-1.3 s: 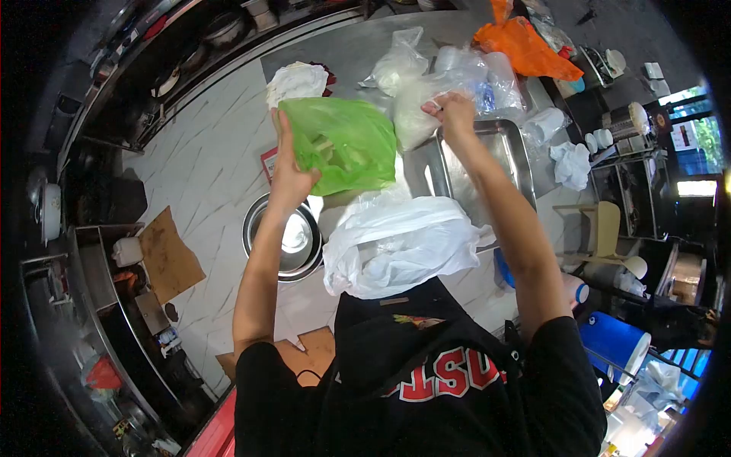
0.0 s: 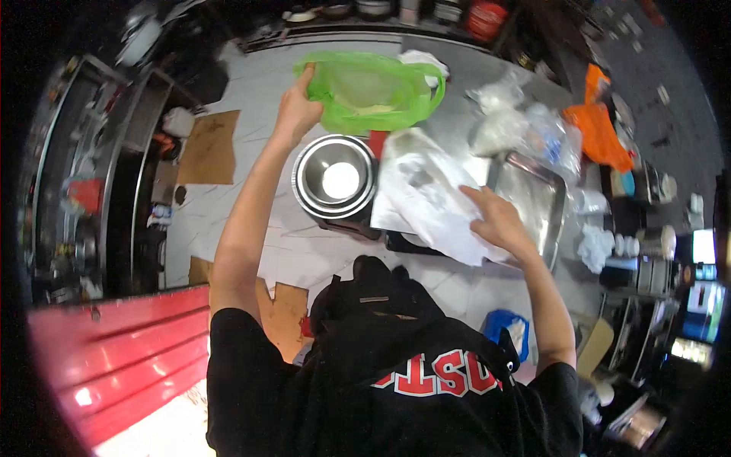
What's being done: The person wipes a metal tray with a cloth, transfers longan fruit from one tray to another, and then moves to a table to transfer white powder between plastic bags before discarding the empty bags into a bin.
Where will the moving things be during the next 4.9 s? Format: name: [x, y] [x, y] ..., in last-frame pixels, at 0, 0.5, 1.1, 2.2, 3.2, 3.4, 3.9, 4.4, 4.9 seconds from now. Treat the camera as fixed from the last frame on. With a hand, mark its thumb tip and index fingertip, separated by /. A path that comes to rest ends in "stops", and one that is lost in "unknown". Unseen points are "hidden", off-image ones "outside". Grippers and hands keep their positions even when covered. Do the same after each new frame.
green plastic bag: [371, 91] [185, 173] [153, 166] [155, 78] [156, 72] [154, 71] [155, 68] [161, 58] [161, 60]
white plastic carrier bag: [428, 197] [247, 149] [158, 103] [178, 56] [174, 55] [171, 58] [165, 49] [173, 51] [189, 58]
left hand: [317, 102]/[312, 65] [158, 184]/[153, 167] [142, 130]/[152, 135] [155, 63]/[157, 66] [149, 77]/[150, 80] [148, 76]/[148, 79] [151, 71]/[150, 72] [155, 63]/[155, 63] [157, 63]/[157, 64]
right hand: [479, 222]/[465, 184] [279, 155]/[261, 124] [168, 107]/[160, 83] [180, 49]/[178, 53] [172, 50]/[175, 49] [172, 51]/[174, 50] [165, 41]/[167, 40] [173, 45]/[174, 44] [189, 55]/[189, 56]

